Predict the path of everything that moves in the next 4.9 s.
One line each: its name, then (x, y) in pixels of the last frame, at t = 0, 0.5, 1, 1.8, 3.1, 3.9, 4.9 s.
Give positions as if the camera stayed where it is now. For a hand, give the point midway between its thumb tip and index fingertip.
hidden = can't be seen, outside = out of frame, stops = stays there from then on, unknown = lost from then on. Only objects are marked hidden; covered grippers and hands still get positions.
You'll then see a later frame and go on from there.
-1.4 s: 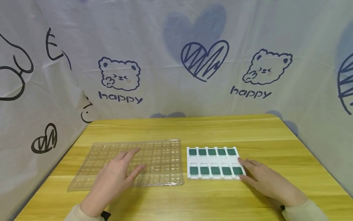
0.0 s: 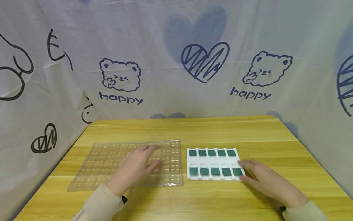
left hand: (161, 151) (170, 149) (176, 148) (186, 148) (194, 151) stops

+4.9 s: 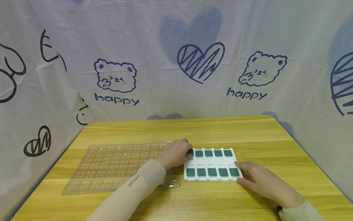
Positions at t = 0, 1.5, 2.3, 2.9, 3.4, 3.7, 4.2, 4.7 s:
small green square chip: (190, 152) (176, 145) (171, 143) (171, 144) (172, 144) (172, 144) stops
left hand: (190, 153) (176, 147) (172, 143) (172, 143) (173, 144) (174, 144) (173, 146) (174, 148)

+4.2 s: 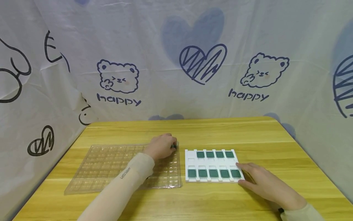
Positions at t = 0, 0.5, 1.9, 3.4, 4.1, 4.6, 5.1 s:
left hand: (175, 147) (176, 149) (183, 147) (199, 148) (200, 151) stops

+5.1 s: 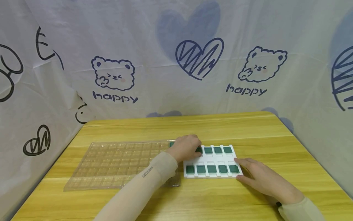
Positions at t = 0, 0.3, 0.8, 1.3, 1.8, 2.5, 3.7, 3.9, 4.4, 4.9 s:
small green square chip: (199, 150) (199, 149) (199, 149) (197, 144) (181, 141) (164, 141) (157, 151) (157, 151) (162, 144) (163, 145)
left hand: (198, 150) (198, 150) (198, 150) (196, 145) (182, 143) (166, 142) (159, 151) (159, 151) (164, 144) (165, 145)

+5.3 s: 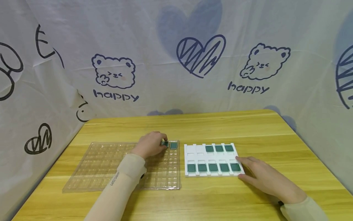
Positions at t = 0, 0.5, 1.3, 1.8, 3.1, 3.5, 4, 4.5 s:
left hand: (167, 143) (167, 144) (167, 146) (171, 144) (193, 148) (199, 148) (206, 146) (209, 146)

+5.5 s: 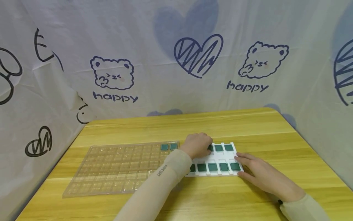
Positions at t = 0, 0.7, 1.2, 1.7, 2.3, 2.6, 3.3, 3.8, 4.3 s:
small green square chip: (210, 148) (210, 148) (210, 147) (207, 146) (200, 144) (196, 143) (187, 141) (181, 140) (173, 140)
left hand: (207, 148) (208, 147) (208, 146) (203, 146) (197, 145) (193, 143) (186, 142) (181, 141) (174, 141)

